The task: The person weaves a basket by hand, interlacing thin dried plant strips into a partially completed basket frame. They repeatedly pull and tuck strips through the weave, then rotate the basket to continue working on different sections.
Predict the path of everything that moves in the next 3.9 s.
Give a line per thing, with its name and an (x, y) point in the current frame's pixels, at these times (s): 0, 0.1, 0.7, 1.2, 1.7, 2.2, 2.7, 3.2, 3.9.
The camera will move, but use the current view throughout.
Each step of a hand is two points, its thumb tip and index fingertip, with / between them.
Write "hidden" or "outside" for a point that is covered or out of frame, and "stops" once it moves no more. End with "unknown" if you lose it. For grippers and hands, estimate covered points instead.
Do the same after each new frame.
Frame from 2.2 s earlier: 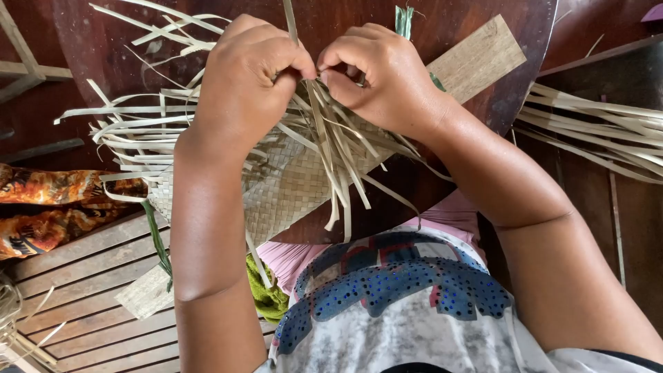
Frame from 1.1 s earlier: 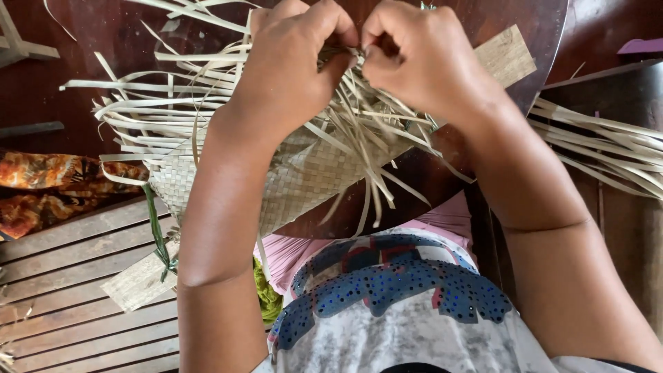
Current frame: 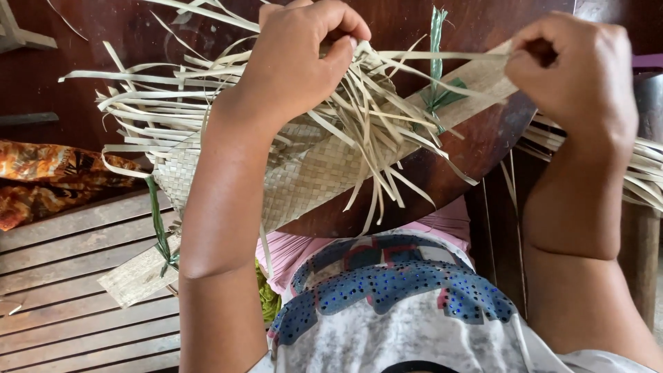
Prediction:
left hand: (346, 37)/(366, 47) (353, 39)/(371, 41) (361, 43)/(377, 32) (361, 37)/(377, 34) (349, 25)/(349, 39) (351, 34)/(351, 36) (355, 41)/(352, 49) (354, 33)/(353, 39) (367, 40)/(363, 45)
right hand: (526, 55)/(513, 48) (545, 37)/(535, 35) (416, 51)/(391, 37) (396, 55)/(377, 24) (383, 46)/(372, 37) (378, 46)/(371, 40) (376, 47)/(373, 43) stops

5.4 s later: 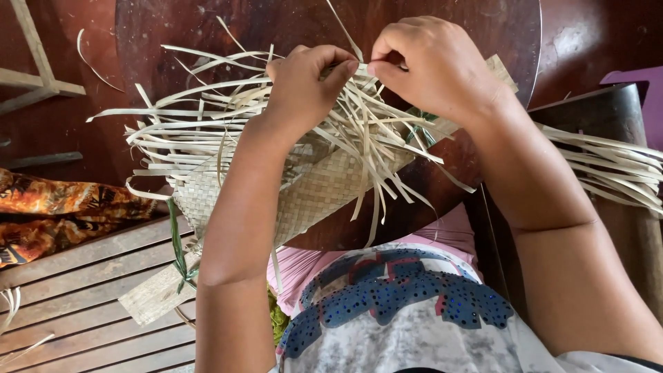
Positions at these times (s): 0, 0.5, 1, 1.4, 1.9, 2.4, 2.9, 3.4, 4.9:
right hand: (371, 64)/(381, 63) (373, 62)/(380, 64) (363, 45)/(361, 49) (366, 73)/(362, 77) (365, 96)/(369, 79) (379, 94)/(370, 85) (372, 65)/(378, 64) (361, 87)/(370, 86) (368, 92)/(362, 99)

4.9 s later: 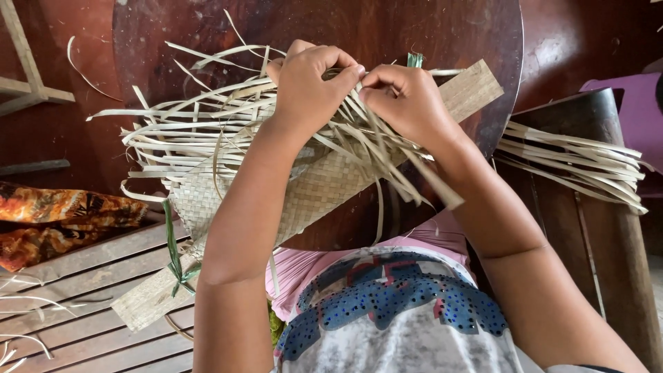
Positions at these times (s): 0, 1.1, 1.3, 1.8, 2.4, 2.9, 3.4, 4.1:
single thin dried plant strip: (406, 153) (493, 53) (437, 19) (382, 40) (388, 40) (384, 33) (388, 34) (392, 37)
left hand: (358, 67)/(359, 81) (358, 63)/(355, 76) (358, 64)/(353, 78) (349, 57)/(343, 83) (351, 55)/(340, 86) (349, 81)/(350, 88) (363, 75)/(353, 89) (354, 83)/(357, 82)
right hand: (363, 94)/(357, 101) (493, 114)/(487, 126) (397, 88)/(405, 79) (370, 69)/(376, 75) (371, 65)/(371, 66) (367, 70)/(367, 58) (373, 64)/(363, 51) (367, 72)/(367, 57)

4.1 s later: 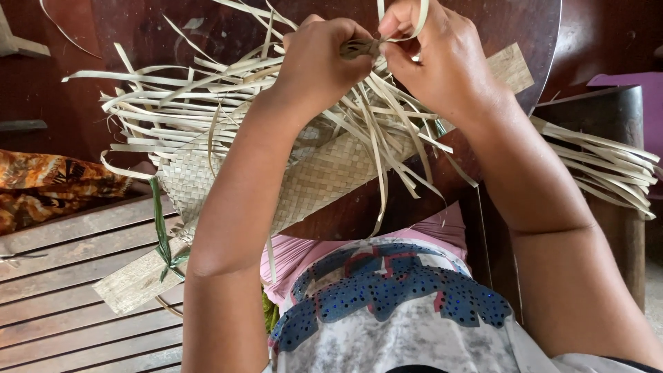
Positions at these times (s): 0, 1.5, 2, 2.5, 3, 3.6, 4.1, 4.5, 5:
single thin dried plant strip: (424, 8) (436, 10) (409, 12) (403, 16) (403, 27) (404, 23) (419, 17) (399, 25) (409, 17)
right hand: (389, 47)/(393, 29) (385, 37)/(392, 32) (382, 48)/(387, 25) (382, 48)/(392, 16) (379, 49)/(391, 17) (378, 49)/(379, 39) (389, 54)/(386, 45) (384, 51)/(390, 25) (384, 55)/(395, 21)

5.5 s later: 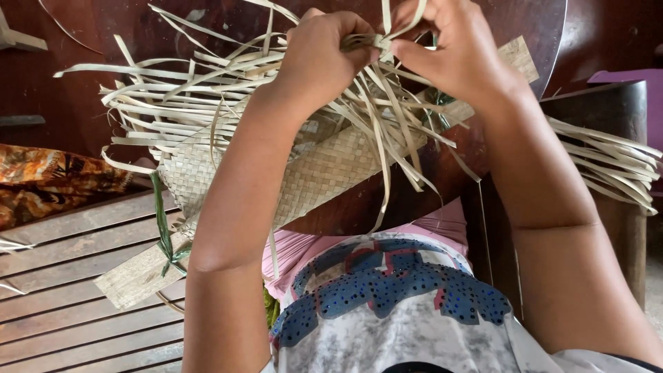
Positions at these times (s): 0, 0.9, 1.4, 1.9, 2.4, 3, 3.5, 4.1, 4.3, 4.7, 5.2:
single thin dried plant strip: (422, 7) outside (461, 39) (423, 86) (430, 163) (447, 167) (445, 172) (468, 204) (455, 197) (435, 190) (455, 201)
left hand: (381, 52)/(375, 50) (378, 42)/(373, 46) (460, 115)/(434, 121) (448, 162)/(435, 165) (462, 233)/(471, 226) (439, 167)/(435, 182) (435, 170)/(433, 184) (433, 186)/(424, 190) (434, 179)/(427, 182) (438, 189)/(430, 191) (456, 207)/(466, 225)
right hand: (392, 42)/(390, 32) (423, 41)/(419, 52) (435, 136)/(438, 138) (424, 168)/(426, 165) (458, 156)/(462, 156) (451, 167)/(446, 157) (450, 166)/(442, 161) (507, 48)/(502, 30) (449, 165)/(449, 149) (441, 160)/(437, 172) (425, 189)/(412, 195)

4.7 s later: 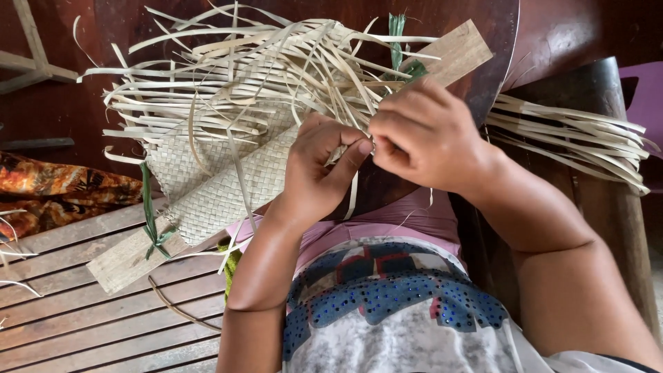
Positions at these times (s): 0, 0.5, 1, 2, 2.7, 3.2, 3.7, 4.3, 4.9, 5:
single thin dried plant strip: (375, 151) (407, 170) (397, 50) outside outside outside outside outside outside outside
left hand: (371, 146)/(368, 151) (397, 168)/(401, 179) (294, 63)/(286, 41) (333, 8)/(313, 41) (327, 36)/(330, 41) (330, 37)/(325, 43) (330, 38)/(327, 42) stops
right hand: (381, 125)/(378, 136) (373, 156)/(370, 169) (409, 117)/(386, 121) (339, 18)/(347, 17) (342, 22)/(342, 20) (336, 22)/(337, 8) (332, 21)/(333, 7) (332, 12)/(335, 4) (330, 16)/(337, 17) (328, 16)/(338, 18)

